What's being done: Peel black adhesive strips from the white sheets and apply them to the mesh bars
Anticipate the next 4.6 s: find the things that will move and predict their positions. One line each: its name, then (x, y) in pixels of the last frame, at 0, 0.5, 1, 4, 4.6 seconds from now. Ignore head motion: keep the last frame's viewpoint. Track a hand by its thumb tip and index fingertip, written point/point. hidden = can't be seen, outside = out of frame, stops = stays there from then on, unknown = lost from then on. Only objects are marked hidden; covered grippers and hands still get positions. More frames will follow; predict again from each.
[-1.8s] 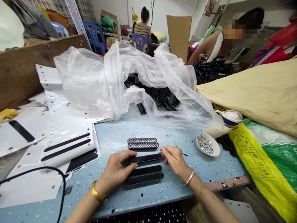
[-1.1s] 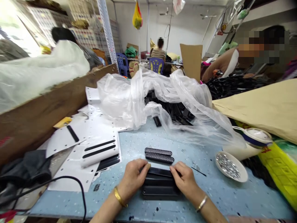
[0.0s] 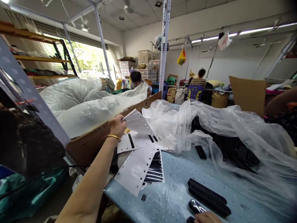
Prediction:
white sheet with two black strips: (139, 126) (136, 147) (136, 147) (155, 157) (149, 132)
empty white backing sheet: (135, 169) (135, 170) (138, 190) (146, 194) (134, 144)
sheet full of black strips: (155, 170) (155, 170) (155, 170) hidden (151, 189)
left hand: (128, 123)/(126, 121) (129, 150)/(128, 147) (131, 151)/(131, 146) (143, 208)/(142, 210) (129, 160)/(131, 149)

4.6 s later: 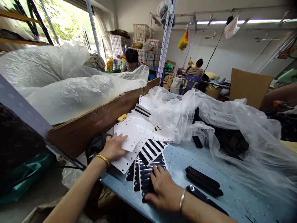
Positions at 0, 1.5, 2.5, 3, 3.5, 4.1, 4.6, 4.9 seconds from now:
black adhesive strip: hidden hidden outside (216, 215) (220, 220) (219, 198) (224, 195) (220, 192)
empty white backing sheet: (131, 133) (129, 148) stops
sheet full of black strips: (151, 178) (157, 206) (157, 201) (155, 195) (150, 182) stops
left hand: (126, 149)/(127, 139) outside outside outside outside (209, 186)/(203, 192) (212, 182)/(206, 188) (199, 178)/(199, 178)
right hand: (146, 197)/(150, 176) outside outside (216, 197)/(207, 198) (222, 222)/(217, 213) (232, 212)/(227, 202) (237, 204)/(232, 200) (234, 206)/(235, 206)

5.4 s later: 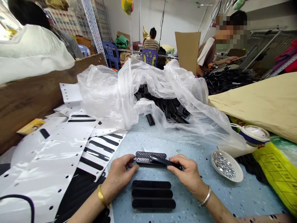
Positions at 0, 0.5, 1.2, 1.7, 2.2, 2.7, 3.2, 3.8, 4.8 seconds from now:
black mesh bar: (149, 161) (153, 171) (152, 171) stops
black adhesive strip: (165, 162) (156, 168) (151, 169) stops
left hand: (136, 165)/(138, 162) (134, 173)/(139, 166) (135, 173)/(139, 170) (135, 173)/(139, 170) (136, 173)/(140, 171) (136, 172)/(140, 172) (137, 167)/(139, 172) stops
right hand: (170, 166)/(169, 164) (163, 172)/(161, 169) (158, 171)/(156, 169) (157, 171)/(155, 170) (157, 172)/(156, 170) (157, 170)/(156, 169) (157, 169)/(155, 168) (157, 170)/(156, 166) (160, 173)/(157, 166)

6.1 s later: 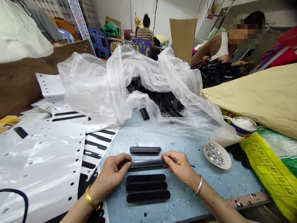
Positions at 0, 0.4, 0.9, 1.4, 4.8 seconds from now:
black mesh bar: (147, 165) (147, 165) (151, 163) (154, 165) hidden
black adhesive strip: (147, 163) (147, 163) (152, 162) (155, 164) hidden
left hand: (131, 162)/(133, 164) (134, 167)/(136, 160) (151, 166)/(155, 166) (154, 165)/(162, 165) (49, 157)/(52, 158)
right hand: (164, 157)/(161, 161) (164, 165)/(159, 158) (163, 167)/(158, 159) (162, 167)/(158, 160) unknown

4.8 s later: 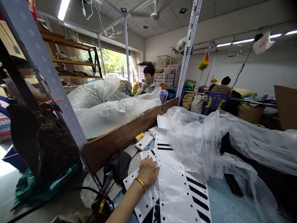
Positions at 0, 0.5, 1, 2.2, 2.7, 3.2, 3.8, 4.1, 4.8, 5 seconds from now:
empty white backing sheet: (173, 189) (172, 186) (140, 162) (149, 176) stops
half-used sheet of black strips: (197, 198) (197, 202) (182, 190) stops
left hand: (158, 167)/(157, 168) outside/(188, 203) (149, 186)/(147, 186) outside outside unknown

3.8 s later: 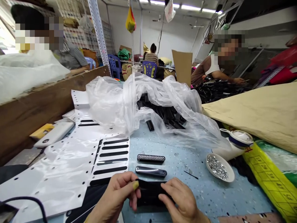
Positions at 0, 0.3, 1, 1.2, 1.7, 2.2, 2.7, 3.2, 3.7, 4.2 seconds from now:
black adhesive strip: (151, 186) (163, 162) (154, 157) (151, 157) stops
left hand: (142, 181)/(140, 191) (137, 166)/(138, 161) (140, 160)/(141, 153) (140, 160)/(141, 157) stops
right hand: (165, 193)/(159, 187) (172, 169)/(170, 168) (161, 158)/(159, 156) (158, 158)/(156, 157) (157, 159)/(154, 158) (157, 159)/(154, 158) (156, 158)/(154, 158) (156, 159)/(155, 160) (156, 158)/(154, 157) (157, 157)/(155, 155)

